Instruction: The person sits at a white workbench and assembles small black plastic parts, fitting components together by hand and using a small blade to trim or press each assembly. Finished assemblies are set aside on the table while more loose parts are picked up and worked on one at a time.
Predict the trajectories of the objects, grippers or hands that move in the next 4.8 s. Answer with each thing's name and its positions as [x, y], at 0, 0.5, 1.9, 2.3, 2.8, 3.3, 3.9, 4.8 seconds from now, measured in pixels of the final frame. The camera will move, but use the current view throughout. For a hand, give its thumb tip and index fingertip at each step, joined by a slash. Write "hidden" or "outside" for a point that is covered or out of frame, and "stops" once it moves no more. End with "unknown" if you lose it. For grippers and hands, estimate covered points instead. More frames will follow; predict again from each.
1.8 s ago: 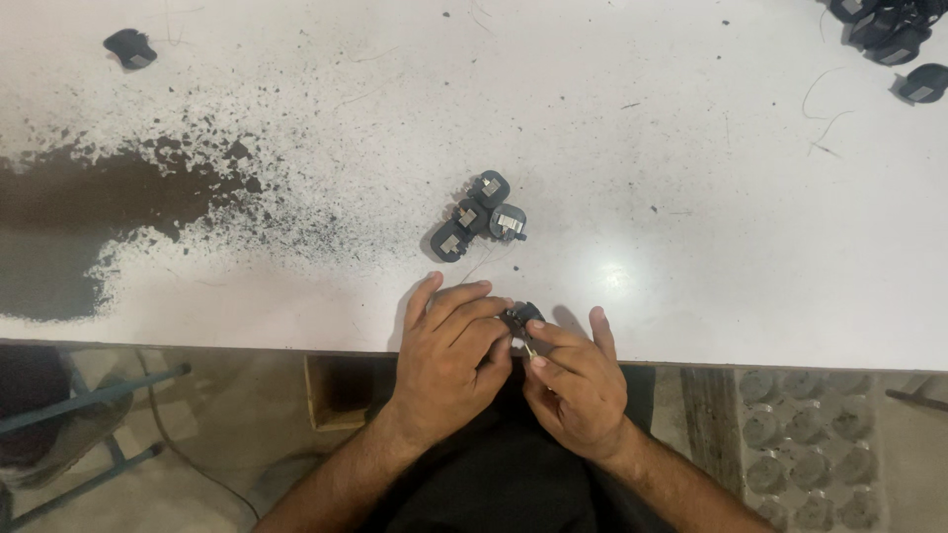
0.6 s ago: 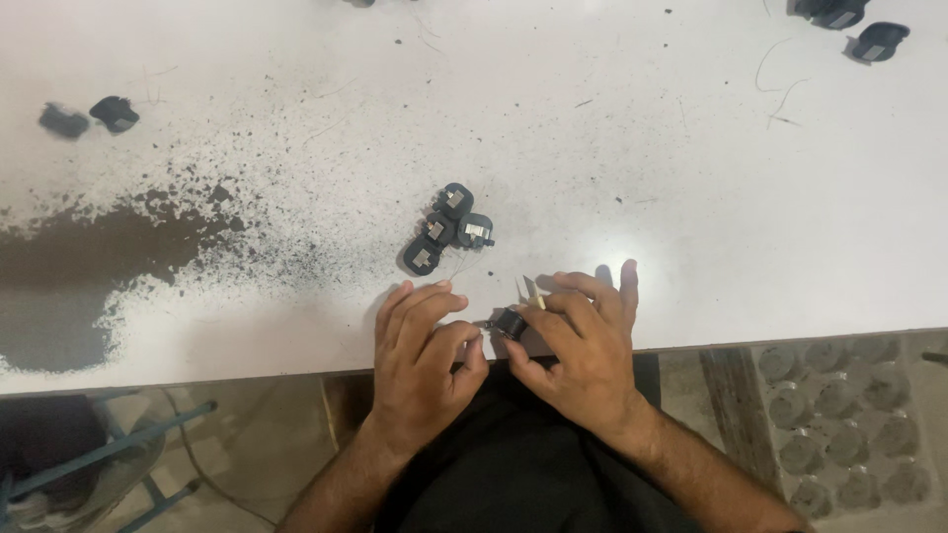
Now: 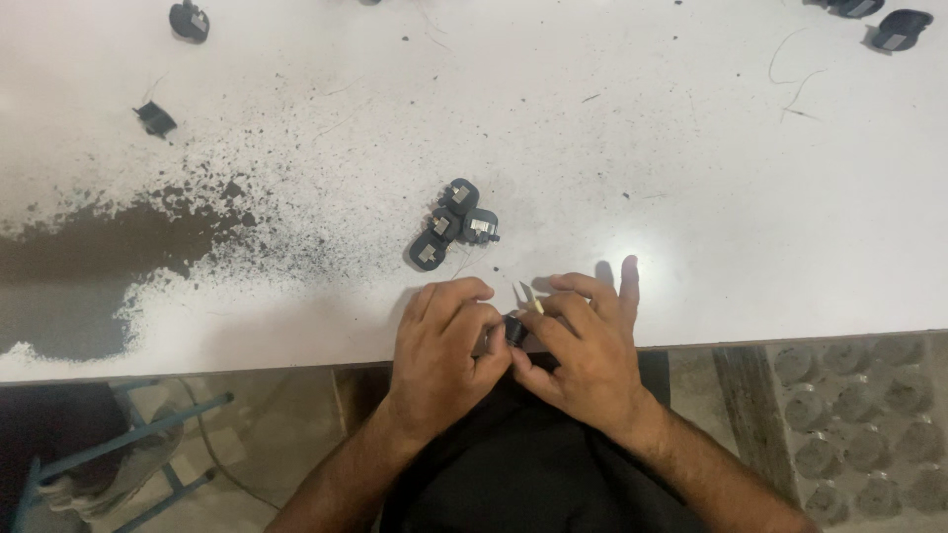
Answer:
small metal blade tool with yellowish grip: [532, 302] [555, 305] [553, 282] [534, 279] [528, 279] [537, 288] [566, 336] [545, 352]
black plastic bobbin part: [512, 329] [511, 323] [573, 133] stops
black plastic bobbin part: [427, 252] [427, 252] [421, 234] [506, 311] [523, 314] stops
left hand: [498, 333]/[490, 323] [488, 344]/[479, 337] [430, 278]/[432, 230] [518, 329]/[494, 294] [512, 336]/[512, 316] [518, 339]/[519, 323] [518, 346]/[513, 334] [508, 347]/[506, 339]
right hand: [515, 349]/[525, 322] [530, 346]/[540, 319] [563, 309]/[540, 295] [518, 341]/[526, 293] [530, 345]/[520, 290] [535, 350]/[523, 295] [559, 339]/[565, 326] [538, 354]/[548, 350]

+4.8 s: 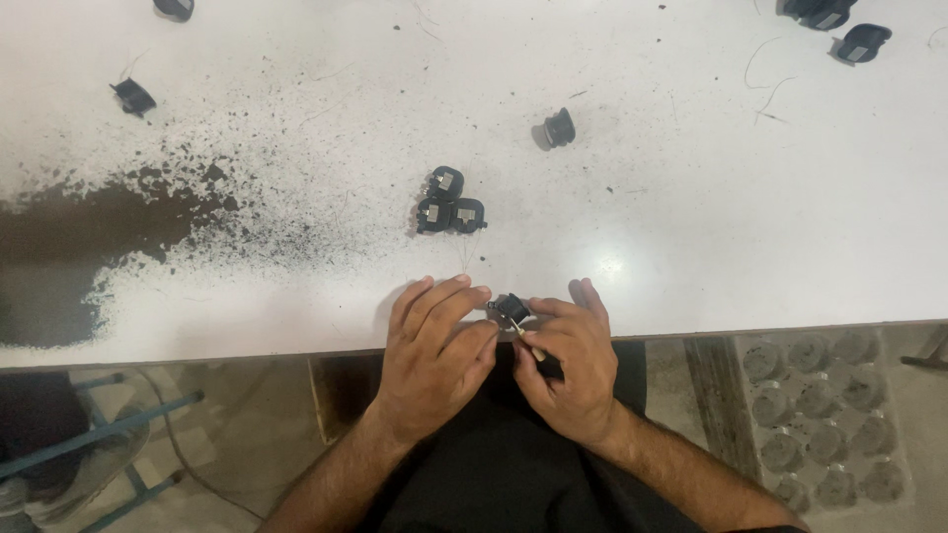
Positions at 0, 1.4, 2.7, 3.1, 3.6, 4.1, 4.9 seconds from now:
small metal blade tool with yellowish grip: [527, 341] [524, 341] [524, 292] [522, 297] [530, 350] [532, 350] [570, 281]
black plastic bobbin part: [510, 309] [512, 311] [503, 319] [501, 323] [515, 320] [516, 320] [597, 167]
black plastic bobbin part: [467, 216] [467, 216] [467, 216] [467, 216] [467, 216] [467, 216] [489, 243]
left hand: [492, 336]/[489, 328] [492, 334]/[491, 327] [496, 340]/[491, 328] [476, 336]/[470, 330] [490, 336]/[481, 333] [496, 340]/[487, 338] [481, 263]/[492, 234]
right hand: [520, 343]/[531, 338] [526, 349]/[528, 348] [507, 343]/[518, 311] [511, 347]/[517, 311] [522, 355]/[526, 347] [530, 354]/[530, 347] [573, 305]/[554, 289]

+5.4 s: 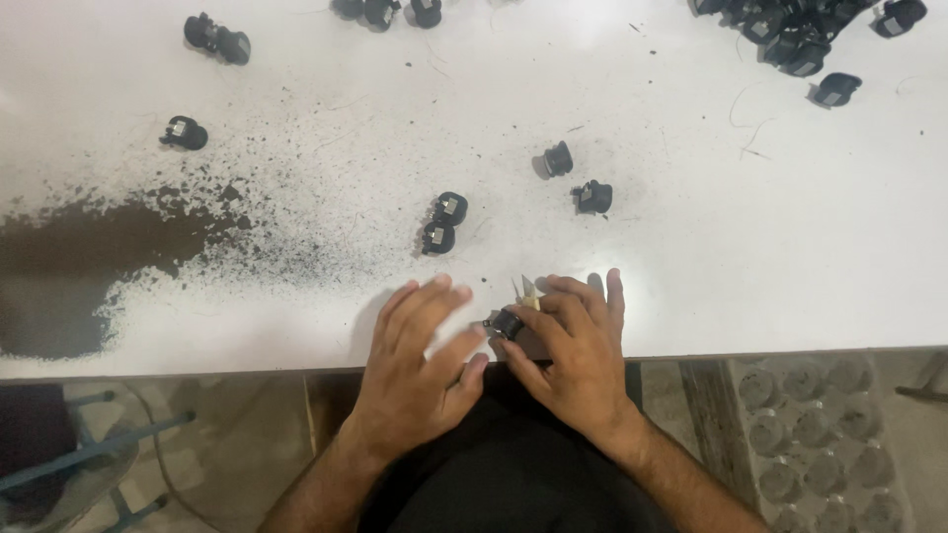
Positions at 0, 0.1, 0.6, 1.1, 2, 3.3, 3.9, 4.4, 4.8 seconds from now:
small metal blade tool with yellowish grip: [529, 298] [528, 300] [534, 302] [528, 365] [526, 364] [527, 293] [519, 302] stops
left hand: [492, 358]/[485, 328] [503, 371]/[517, 362] [488, 353]/[487, 339] [492, 347]/[489, 337] [492, 346]/[490, 340] [488, 334]/[488, 319] [477, 342]/[478, 329] [483, 356]/[484, 348] [479, 345]/[473, 337]
right hand: [506, 346]/[517, 306] [507, 351]/[518, 314] [508, 348]/[524, 315] [518, 364]/[527, 354] [518, 361]/[523, 356] [507, 344]/[515, 305] [504, 357]/[509, 318] [500, 361]/[510, 324] [508, 357]/[517, 322]

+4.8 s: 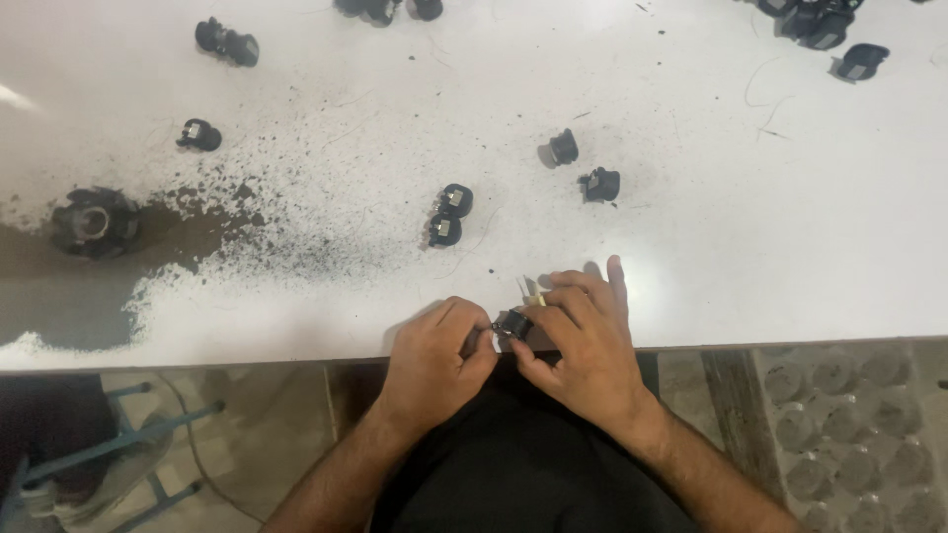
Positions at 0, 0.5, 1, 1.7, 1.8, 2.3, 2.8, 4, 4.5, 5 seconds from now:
small metal blade tool with yellowish grip: [533, 295] [546, 364] [597, 304] [555, 278] [550, 284] [548, 293] [541, 352] [532, 358] stops
black plastic bobbin part: [512, 324] [525, 328] [566, 271] [665, 196] stops
black plastic bobbin part: [444, 228] [444, 228] [444, 228] [525, 312] [528, 313] [520, 319] [517, 318] [510, 319] stops
left hand: [489, 335]/[482, 326] [508, 345]/[498, 343] [502, 313]/[491, 307] [517, 331]/[521, 306] [516, 333]/[523, 311] [504, 344]/[503, 328] [501, 338]/[496, 332] [499, 344]/[494, 329] [501, 345]/[500, 347] [493, 345]/[492, 338]
right hand: [519, 347]/[527, 311] [533, 362]/[540, 353] [580, 300]/[588, 287] [540, 336]/[541, 289] [538, 337]/[537, 298] [529, 343]/[541, 310] [530, 351]/[540, 342] [522, 354]/[529, 346] [519, 355]/[524, 348] [523, 358]/[527, 353]

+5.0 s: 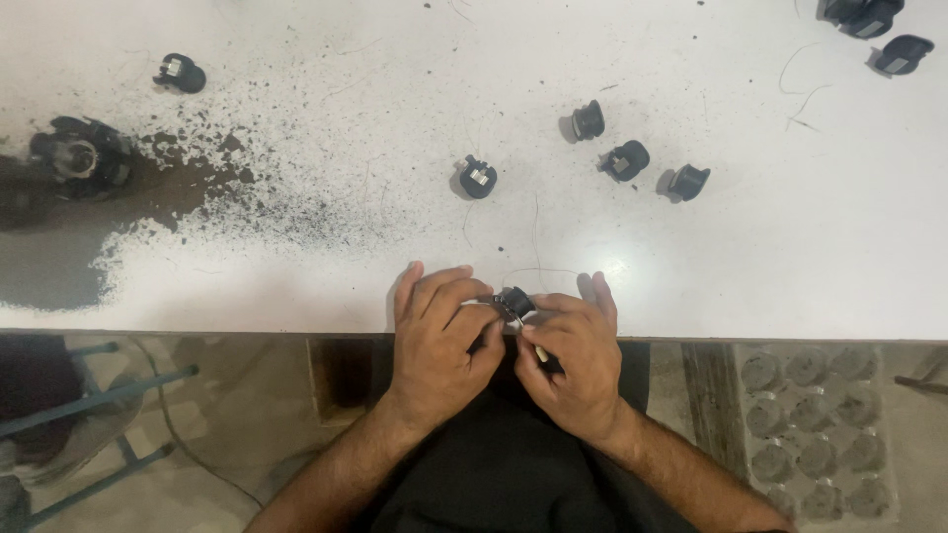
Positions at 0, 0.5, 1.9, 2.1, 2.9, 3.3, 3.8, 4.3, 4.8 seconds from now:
small metal blade tool with yellowish grip: [535, 345] [527, 336] [563, 278] [545, 265] [541, 279] [537, 281] [556, 345] [545, 344] [612, 259]
black plastic bobbin part: [515, 303] [515, 306] [516, 293] [520, 294] [515, 306] [516, 310] [527, 309] [531, 311] [673, 173]
left hand: [494, 325]/[494, 317] [496, 327]/[496, 323] [489, 289]/[489, 275] [501, 301]/[500, 288] [481, 316]/[481, 317] [492, 308]/[490, 302] [504, 327]/[495, 323] [506, 328]/[498, 325] [499, 183]/[454, 163]
right hand: [524, 339]/[531, 335] [525, 338]/[526, 338] [548, 324]/[550, 295] [520, 320]/[531, 278] [512, 330]/[529, 298] [514, 335]/[527, 301] [544, 348]/[558, 338] [535, 345]/[538, 338] [609, 277]/[607, 269]

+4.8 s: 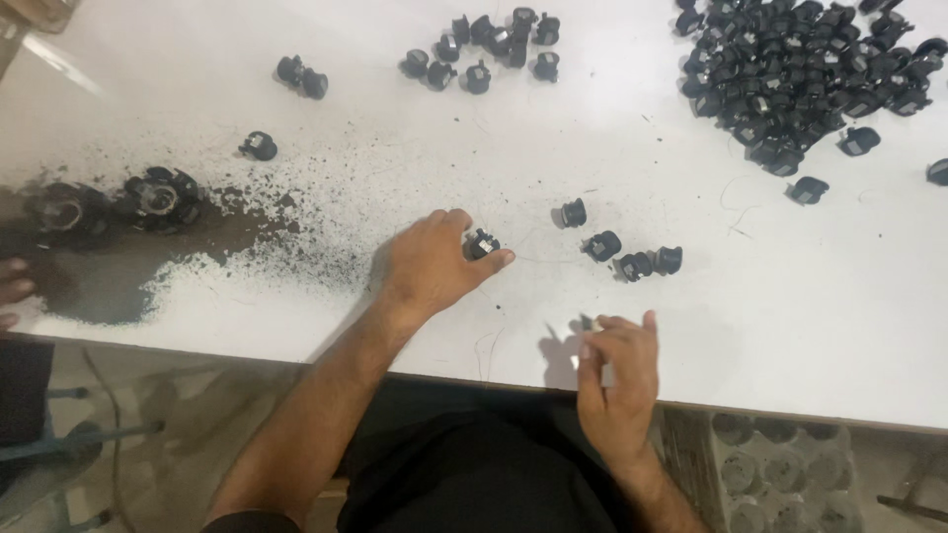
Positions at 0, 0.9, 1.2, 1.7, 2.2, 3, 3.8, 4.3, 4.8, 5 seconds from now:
small metal blade tool with yellowish grip: [590, 327] [538, 333] [543, 333] [529, 392] [528, 397] [528, 397] [526, 395] [529, 384] [543, 329] [541, 334]
black plastic bobbin part: [483, 246] [517, 351] stops
left hand: [500, 258]/[464, 239] [495, 358]/[508, 340] [494, 369]/[492, 356] [499, 374]/[499, 362] [505, 373]/[503, 364] [505, 375]/[504, 371] [491, 376]/[496, 366] [486, 368]/[481, 352] [493, 365]/[493, 353] [492, 371]/[493, 363]
right hand: [587, 342]/[585, 335] [510, 370]/[530, 344] [511, 376]/[530, 346] [519, 387]/[526, 380] [520, 388]/[525, 382] [516, 390]/[524, 382] [519, 389]/[522, 385] [521, 381]/[523, 377] [518, 367]/[530, 339] [514, 374]/[531, 348]

